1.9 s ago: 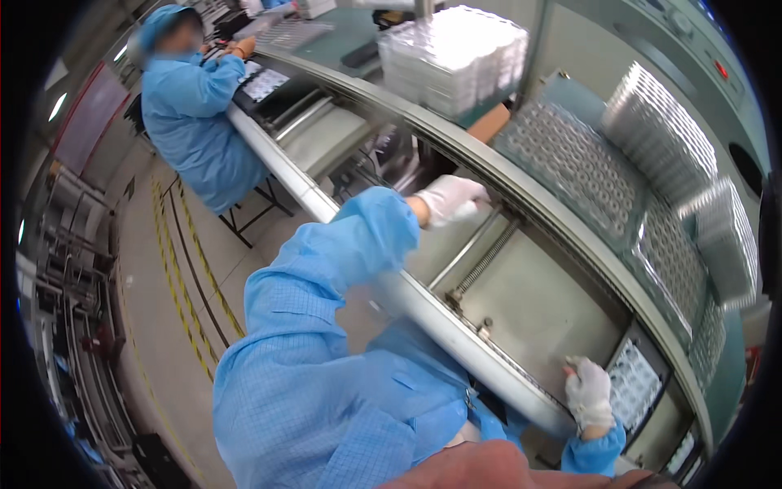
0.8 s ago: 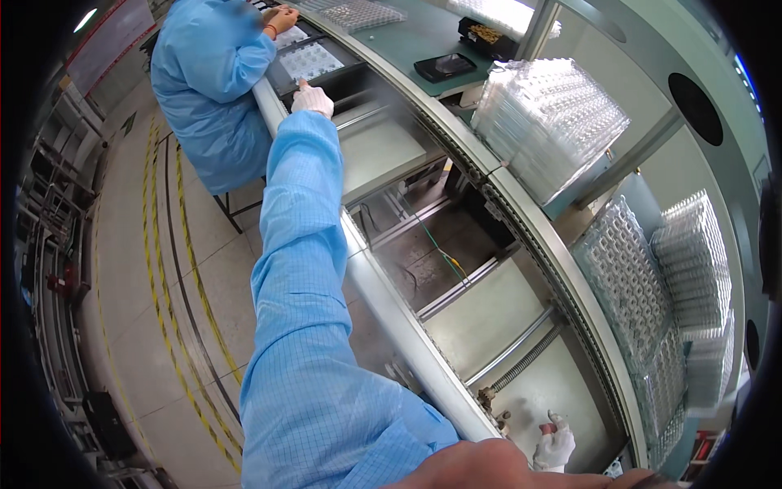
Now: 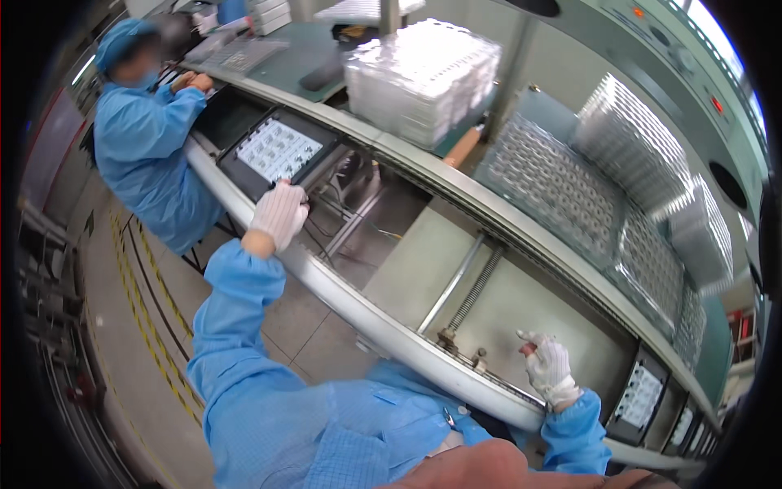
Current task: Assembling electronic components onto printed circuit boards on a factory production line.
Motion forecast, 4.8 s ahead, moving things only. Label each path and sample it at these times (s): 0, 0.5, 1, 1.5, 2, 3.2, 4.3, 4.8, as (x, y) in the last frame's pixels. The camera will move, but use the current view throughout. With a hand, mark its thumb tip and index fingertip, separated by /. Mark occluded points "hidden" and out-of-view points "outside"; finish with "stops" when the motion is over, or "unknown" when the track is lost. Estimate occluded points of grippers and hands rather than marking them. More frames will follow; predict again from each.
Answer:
black carrier with white circuit board panel: (279, 150) (405, 229) (552, 320) (549, 332) stops
small square metal component: hidden hidden hidden hidden (633, 320) (610, 320) (592, 321) hidden
left hand: (305, 207)/(301, 201) (413, 323)/(422, 305) (545, 383)/(570, 369) (604, 256)/(611, 250) (542, 276)/(567, 272) (522, 285)/(547, 281) (516, 275)/(544, 266) (535, 239)/(553, 234)
right hand: (527, 350)/(523, 337) (600, 325)/(601, 308) (644, 273)/(646, 252) (643, 266)/(642, 247) (615, 317)/(631, 292) (587, 324)/(602, 300) (584, 333)/(582, 300) (580, 337)/(575, 309)

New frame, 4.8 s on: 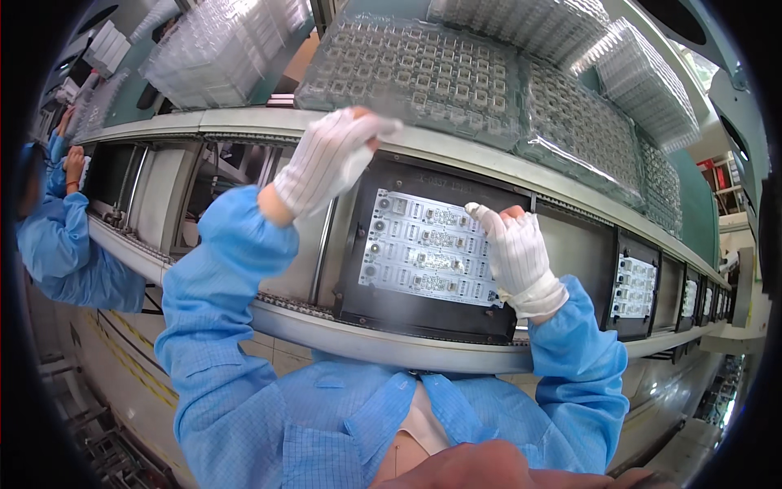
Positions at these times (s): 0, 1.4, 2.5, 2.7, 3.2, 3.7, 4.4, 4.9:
small square metal component: hidden (523, 190) (489, 245) (491, 247) stops
small square metal component: hidden hidden hidden hidden hidden hidden (565, 125) (528, 200)
left hand: (374, 141)/(394, 124) (381, 224)/(398, 214) (384, 220)/(403, 199) (377, 218)/(398, 202) (375, 209)/(398, 194) (444, 96)/(457, 87) (390, 245)/(418, 232) (389, 253)/(415, 245)
right hand: (498, 236)/(474, 205) (529, 197)/(534, 166) (502, 259)/(484, 219) (505, 259)/(483, 224) (498, 257)/(478, 227) (525, 226)/(512, 195) (567, 131)/(561, 102) (533, 209)/(539, 177)

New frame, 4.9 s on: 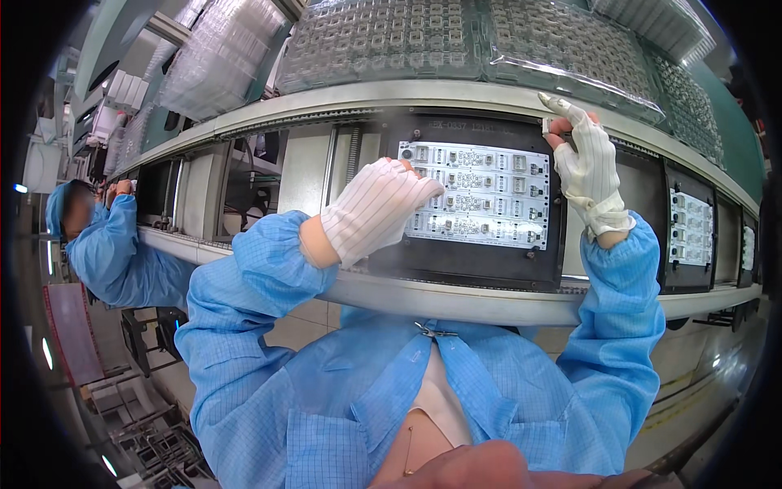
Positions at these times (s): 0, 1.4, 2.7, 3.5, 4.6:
small square metal component: (546, 125) (509, 200) (518, 204) stops
small square metal component: hidden hidden hidden (536, 134) (522, 202)
left hand: (410, 201)/(435, 189) (421, 203)/(435, 192) (429, 108)/(442, 89) (414, 222)/(441, 207) (412, 222)/(436, 208)
right hand: (557, 136)/(552, 99) (535, 210)/(508, 181) (567, 55)/(560, 40) (547, 139)/(535, 104) (533, 225)/(523, 189)

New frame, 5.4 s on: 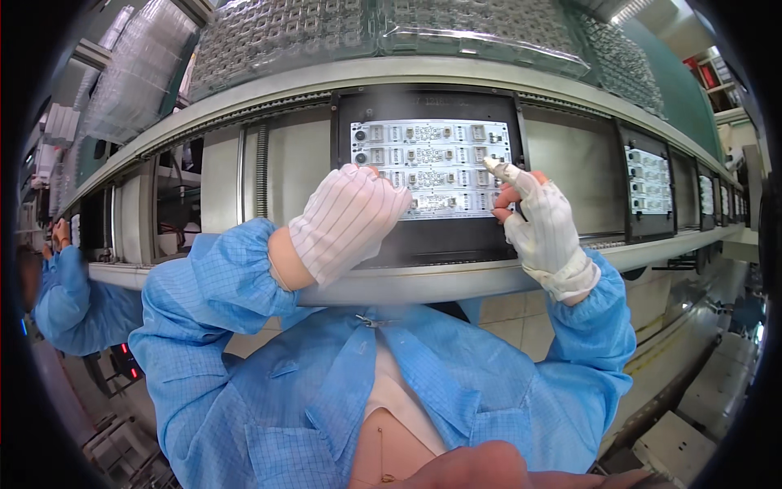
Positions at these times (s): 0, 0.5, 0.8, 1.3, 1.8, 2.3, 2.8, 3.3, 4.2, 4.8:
small square metal component: (499, 200) (488, 198) (468, 196) (435, 194) stops
left hand: (375, 206)/(388, 198) (386, 201)/(407, 185) (382, 202)/(405, 190) (389, 200)/(416, 179) (313, 213)/(337, 195) (325, 167)/(340, 148) (358, 149)/(389, 127) (368, 152)/(392, 133) (391, 188)/(412, 170) (379, 179)/(396, 164)
right hand: (509, 213)/(492, 166) (512, 206)/(479, 167) (515, 205)/(482, 166) (540, 171)/(545, 138) (476, 176)/(477, 137) (497, 150)/(486, 116) (459, 139)/(438, 117) (479, 159)/(458, 134) (500, 196)/(470, 168) (504, 76)/(469, 45)

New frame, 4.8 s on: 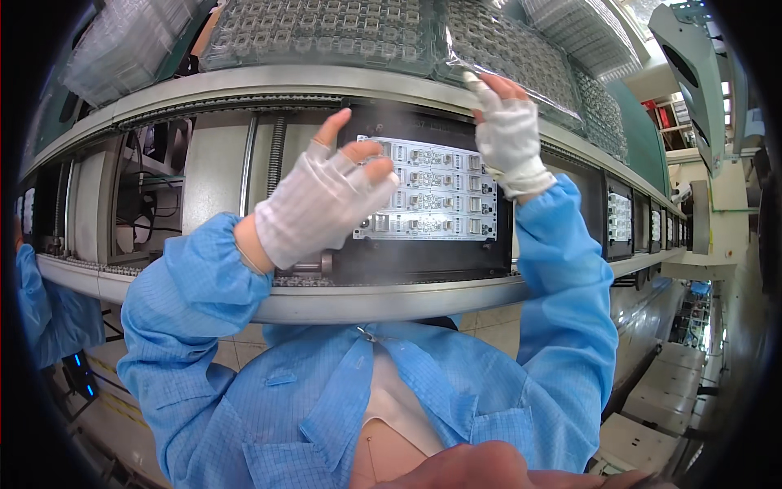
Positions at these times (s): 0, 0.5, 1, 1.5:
left hand: (365, 197)/(385, 184) (347, 168)/(373, 158) (322, 163)/(354, 132) (354, 173)/(384, 146)
right hand: (482, 116)/(461, 84) (474, 123)/(443, 90) (475, 157)/(454, 122) (428, 154)/(389, 122)

